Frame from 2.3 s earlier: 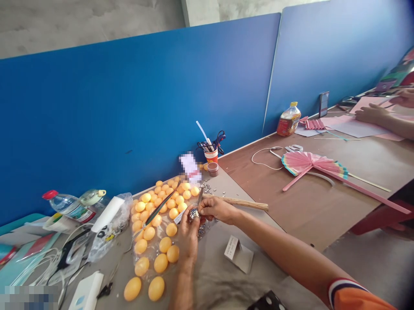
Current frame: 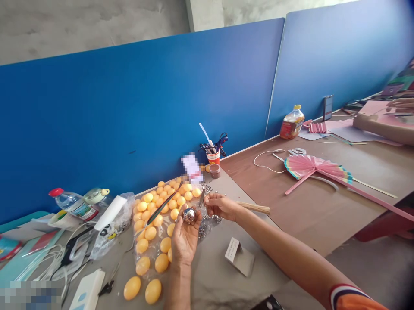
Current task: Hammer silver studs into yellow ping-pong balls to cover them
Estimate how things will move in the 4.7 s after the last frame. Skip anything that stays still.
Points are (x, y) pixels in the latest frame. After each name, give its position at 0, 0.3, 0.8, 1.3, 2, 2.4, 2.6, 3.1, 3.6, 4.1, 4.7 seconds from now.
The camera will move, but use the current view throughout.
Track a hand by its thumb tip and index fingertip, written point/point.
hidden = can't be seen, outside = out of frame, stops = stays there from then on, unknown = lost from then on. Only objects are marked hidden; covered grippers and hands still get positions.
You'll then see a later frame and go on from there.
silver-studded ping-pong ball: (189, 214) (190, 214) (193, 213) (196, 214) (193, 216) (193, 215) (193, 214) (193, 216) (194, 217) (196, 216) (197, 217)
left hand: (181, 214)/(184, 204) (188, 216)/(184, 205) (196, 216)/(188, 206) (198, 219)/(191, 207) (196, 217)/(190, 209) (196, 217)/(190, 208) (196, 216)/(191, 208) (198, 217)/(191, 208) (198, 217)/(192, 208) (200, 219)/(194, 208) (198, 221)/(196, 208)
right hand: (204, 203)/(208, 202) (203, 205)/(206, 205) (199, 215)/(201, 212) (199, 221)/(197, 211) (211, 212)/(207, 210) (214, 215)/(211, 216) (211, 210)/(208, 212) (204, 208)/(201, 210) (200, 212)/(201, 210) (199, 216)/(201, 215) (198, 215)/(203, 216)

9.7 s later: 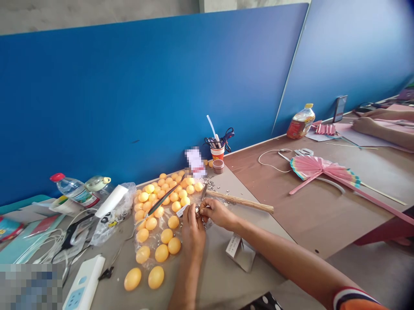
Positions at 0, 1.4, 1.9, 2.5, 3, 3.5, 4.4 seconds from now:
silver-studded ping-pong ball: (197, 211) hidden (183, 211) (181, 216) (178, 218) (178, 220) (178, 224)
wooden-handled hammer: (238, 200) (236, 200) (229, 194) (215, 212) (212, 215) (214, 215) (213, 212)
right hand: (201, 212)/(202, 212) (219, 197)/(218, 195) (214, 189)/(213, 188) (203, 208)/(202, 211) (202, 214)/(201, 219) (203, 211)/(205, 217) (203, 210)/(205, 217)

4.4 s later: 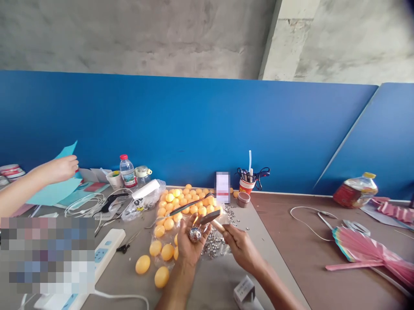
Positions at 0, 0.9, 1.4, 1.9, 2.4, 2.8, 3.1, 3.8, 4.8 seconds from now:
silver-studded ping-pong ball: (195, 234) (195, 234) (197, 232) (199, 224) (198, 223) (200, 222) (201, 219) (203, 221) (200, 224)
left hand: (186, 218)/(194, 215) (186, 218)/(195, 216) (186, 218)/(196, 218) (194, 218)/(196, 213) (191, 216)/(195, 214) (195, 217)/(196, 209) (198, 220)/(197, 211) stops
right hand: (223, 232)/(223, 240) (223, 232)/(223, 242) (223, 232)/(225, 242) (224, 230)/(222, 235) (224, 230)/(220, 234) (230, 225)/(226, 230) (229, 228)/(224, 228) (226, 228)/(223, 232) (225, 230)/(222, 233)

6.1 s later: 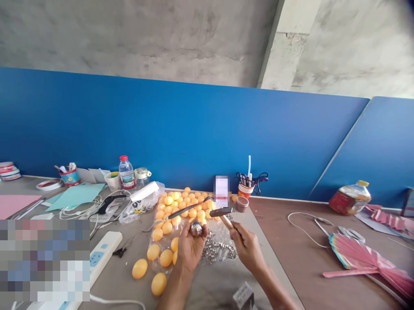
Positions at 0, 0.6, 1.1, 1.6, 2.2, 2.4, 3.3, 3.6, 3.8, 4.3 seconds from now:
wooden-handled hammer: (239, 238) (233, 245) (236, 239) (234, 244) (232, 244) (238, 240) (236, 241) (238, 240) (238, 239) (233, 243)
left hand: (193, 221)/(195, 221) (190, 220)/(195, 222) (189, 220)/(194, 219) (192, 220)/(198, 223) (192, 220)/(199, 226) (193, 221)/(199, 227) (198, 219)/(202, 229) (197, 220)/(199, 227) stops
right hand: (232, 229)/(227, 232) (223, 236)/(221, 242) (227, 231)/(224, 238) (223, 235)/(219, 237) (222, 235)/(219, 238) (230, 231)/(225, 234) (225, 233)/(221, 236) (229, 229)/(225, 234) (230, 231)/(225, 234) (224, 233)/(220, 235)

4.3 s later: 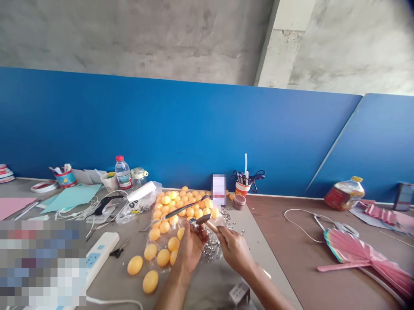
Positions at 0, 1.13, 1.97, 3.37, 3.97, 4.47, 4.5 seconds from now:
wooden-handled hammer: (230, 241) (245, 239) (247, 241) stops
right hand: (222, 232)/(217, 234) (228, 231)/(225, 230) (224, 231)/(220, 231) stops

